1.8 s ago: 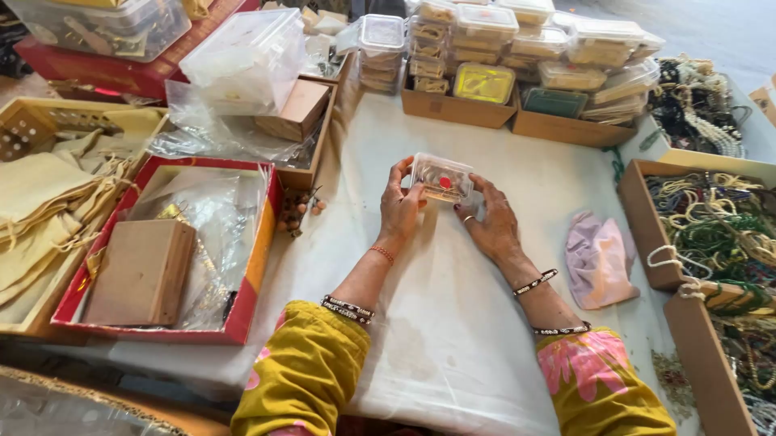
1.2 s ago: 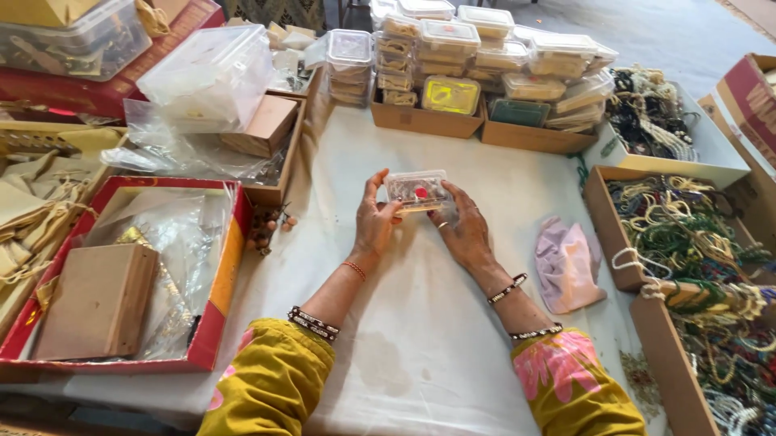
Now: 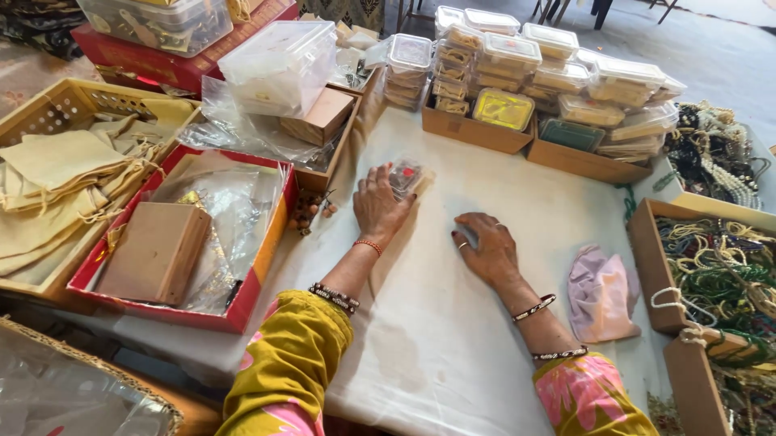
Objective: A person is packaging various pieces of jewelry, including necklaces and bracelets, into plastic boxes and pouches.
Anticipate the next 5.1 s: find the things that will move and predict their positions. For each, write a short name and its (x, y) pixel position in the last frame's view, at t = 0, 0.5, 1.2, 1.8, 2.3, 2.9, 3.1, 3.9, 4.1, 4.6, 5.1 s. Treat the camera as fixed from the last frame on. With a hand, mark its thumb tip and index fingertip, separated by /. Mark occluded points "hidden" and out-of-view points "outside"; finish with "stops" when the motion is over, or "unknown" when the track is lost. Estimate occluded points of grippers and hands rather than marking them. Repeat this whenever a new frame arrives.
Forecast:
small clear plastic box with red sticker: (410, 178) (394, 125) (399, 110) stops
pink cloth: (601, 294) (601, 294) (601, 294) (601, 294) (601, 294) (592, 292) (570, 287) (424, 184) (443, 205) (464, 235) (501, 236)
left hand: (413, 197)/(389, 165) (403, 142)/(386, 120) (393, 130)/(383, 101) (421, 150)/(397, 128) (435, 217)/(424, 187) (445, 241)/(442, 213) (448, 242)/(446, 212) (430, 202)/(432, 190) (438, 206)/(438, 202) (461, 256)/(472, 244) (454, 258)/(458, 240)
right hand: (458, 236)/(459, 222) (460, 232)/(458, 225) (463, 232)/(464, 223) (466, 226)/(464, 219) (462, 228)/(458, 218) (588, 238)/(613, 245) (543, 212)/(550, 221) (455, 241)/(471, 209) (481, 231)/(471, 210) (475, 243)/(466, 221) (487, 248)/(500, 228)

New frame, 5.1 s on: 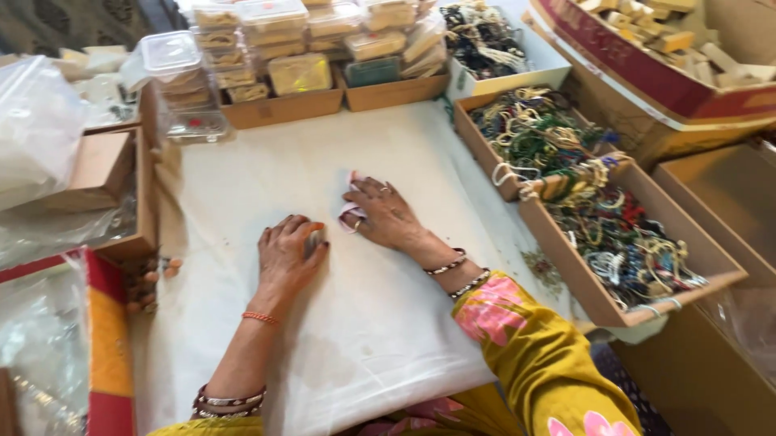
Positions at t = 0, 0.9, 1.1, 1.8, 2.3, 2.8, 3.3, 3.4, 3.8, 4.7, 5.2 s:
pink cloth: (353, 203) (371, 203) (371, 203) (371, 203) (371, 203) (371, 203) (371, 203) (371, 203) (359, 216) (405, 177) hidden
green, red and white bead necklace: hidden hidden hidden hidden hidden (733, 108) (443, 215) (381, 180) (312, 241) stops
left hand: (324, 246)/(319, 227) (318, 248)/(315, 230) (320, 246)/(318, 228) (319, 247)/(317, 229) (320, 247)/(317, 228) (319, 246)/(317, 227) (322, 245)/(320, 228) (309, 229)/(303, 213) (277, 211)/(277, 206) (296, 238)/(293, 222) (272, 235)/(286, 222)
right hand: (348, 220)/(350, 197) (589, 192)/(600, 175) (603, 240)/(623, 216) (695, 160)/(704, 153) (614, 211)/(627, 209) outside (472, 175)/(453, 158) (401, 169)/(389, 160) (341, 200)/(339, 184) (318, 257)/(304, 229) (395, 174)/(404, 151)

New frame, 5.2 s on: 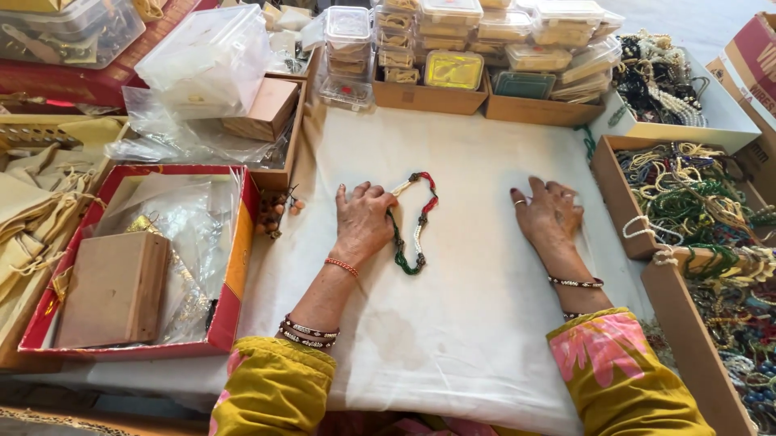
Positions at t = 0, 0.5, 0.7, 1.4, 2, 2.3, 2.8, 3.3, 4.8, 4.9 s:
pink cloth: hidden hidden hidden (527, 214) (505, 189) (431, 216) (491, 179) (508, 184) (510, 185) (523, 185)
green, red and white bead necklace: (412, 224) (414, 226) (413, 226) (455, 206) (451, 211) (477, 205) (457, 221) (464, 220) stops
left hand: (380, 211)/(396, 204) (408, 231)/(407, 227) (411, 236)/(408, 231) (418, 232)/(411, 213) (424, 237)/(414, 225) (415, 230)/(414, 218) (428, 239)/(425, 222) (423, 236)/(418, 228) (405, 219)/(398, 220) (410, 222)/(402, 218)
right hand: (513, 194)/(531, 174) (464, 226)/(428, 209) (455, 223)/(425, 201) (522, 171)/(534, 176) (507, 187)/(506, 164) (449, 235)/(429, 203) (492, 201)/(488, 180) (516, 202)/(517, 190) (526, 207)/(515, 188) (536, 203)/(531, 186)

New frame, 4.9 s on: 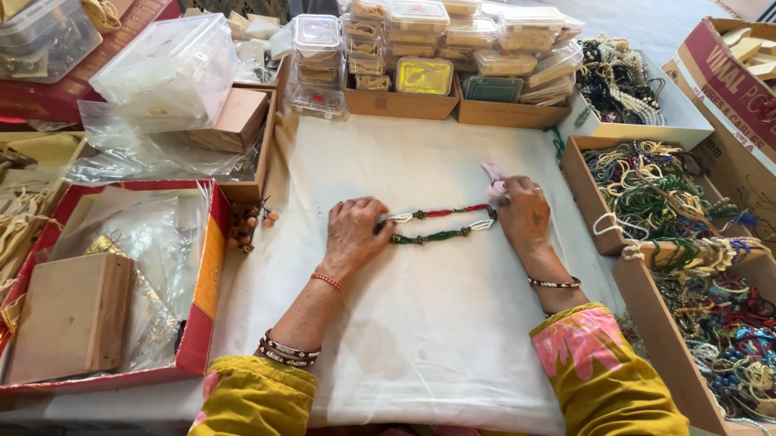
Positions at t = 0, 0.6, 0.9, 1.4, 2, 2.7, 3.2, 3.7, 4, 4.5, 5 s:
pink cloth: (496, 183) (461, 190) (458, 177) (469, 190) (442, 193) (421, 208) (550, 182) (537, 189) (537, 189) (537, 189) (558, 185)
green, red and white bead necklace: (439, 224) (430, 217) (425, 220) (430, 214) (423, 215) (407, 219) (426, 215) (415, 217) (409, 215) (429, 203) (427, 219)
left hand: (387, 225)/(379, 221) (391, 232)/(388, 224) (397, 235)/(393, 212) (390, 230)/(388, 222) (392, 234)/(388, 226) (388, 226)/(392, 217) (373, 214)/(376, 212) (401, 226)/(405, 202) (396, 210)/(399, 211) (383, 196)/(395, 205) (383, 221)/(389, 203)
right hand: (510, 199)/(504, 183) (484, 205)/(475, 191) (472, 203)/(463, 180) (486, 205)/(474, 189) (468, 212)/(456, 196) (449, 227)/(425, 210) (481, 198)/(478, 183) (437, 220)/(430, 209) (423, 228)/(425, 208) (467, 189)/(469, 182) (502, 193)/(512, 171)

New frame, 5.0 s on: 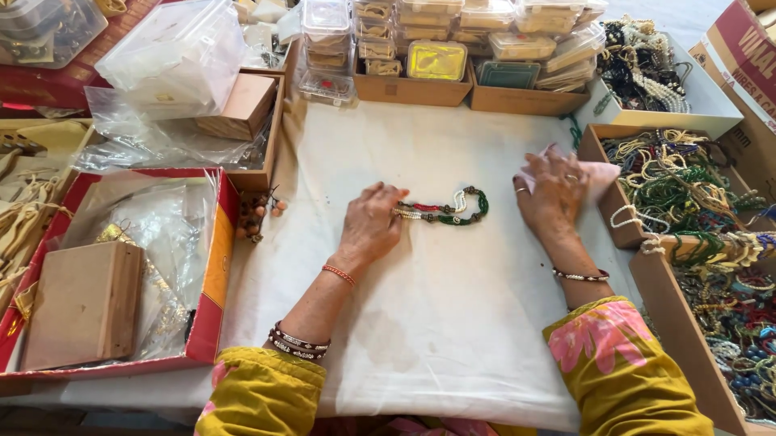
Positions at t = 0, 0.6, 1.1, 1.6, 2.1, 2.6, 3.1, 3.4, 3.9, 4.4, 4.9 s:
pink cloth: (580, 176) (440, 195) (505, 168) (438, 184) (443, 178) (490, 161) (448, 182) (507, 161) (433, 192) (476, 161) (463, 165)
green, red and white bead necklace: (441, 210) (439, 207) (449, 205) (432, 211) (427, 214) (450, 203) (430, 207) (463, 206) (466, 204) (453, 213) (452, 210)
left hand: (396, 211)/(402, 193) (403, 217)/(400, 215) (405, 221)/(395, 223) (405, 221)/(400, 221) (401, 216)/(394, 211) (396, 212)/(393, 211) (412, 224)/(407, 222) (416, 232)/(412, 226) (413, 227)/(407, 222) stops
right hand: (519, 183)/(529, 160) (427, 214)/(426, 206) (517, 184)/(518, 177) (465, 205)/(449, 196) (457, 202)/(444, 191) (509, 192)/(496, 180) (465, 208)/(450, 200) (521, 183)/(518, 175) (454, 213)/(438, 198) (495, 177)/(490, 163) (487, 198)/(474, 189)

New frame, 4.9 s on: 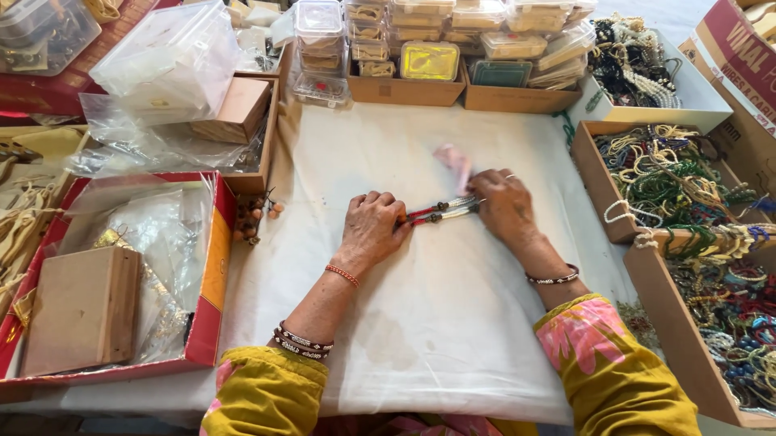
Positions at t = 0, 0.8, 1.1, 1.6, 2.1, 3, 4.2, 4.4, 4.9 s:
pink cloth: (456, 165) (433, 179) (483, 166) (429, 180) (429, 182) (404, 198) (443, 177) (477, 166) (408, 196)
green, red and white bead necklace: (446, 210) (440, 213) (443, 211) (431, 211) (434, 213) (466, 207) (435, 209) (445, 210) (465, 205)
left hand: (409, 226)/(400, 222) (407, 225)/(398, 222) (389, 217)/(384, 215) (392, 217)/(389, 215) (405, 222)/(398, 217) stops
right hand: (481, 197)/(467, 189) (469, 199)/(460, 188) (512, 184)/(507, 169) (469, 206)/(447, 196) (462, 202)/(444, 183) (430, 220)/(417, 209) (473, 195)/(462, 187) (505, 182)/(499, 176) (431, 225)/(415, 217)

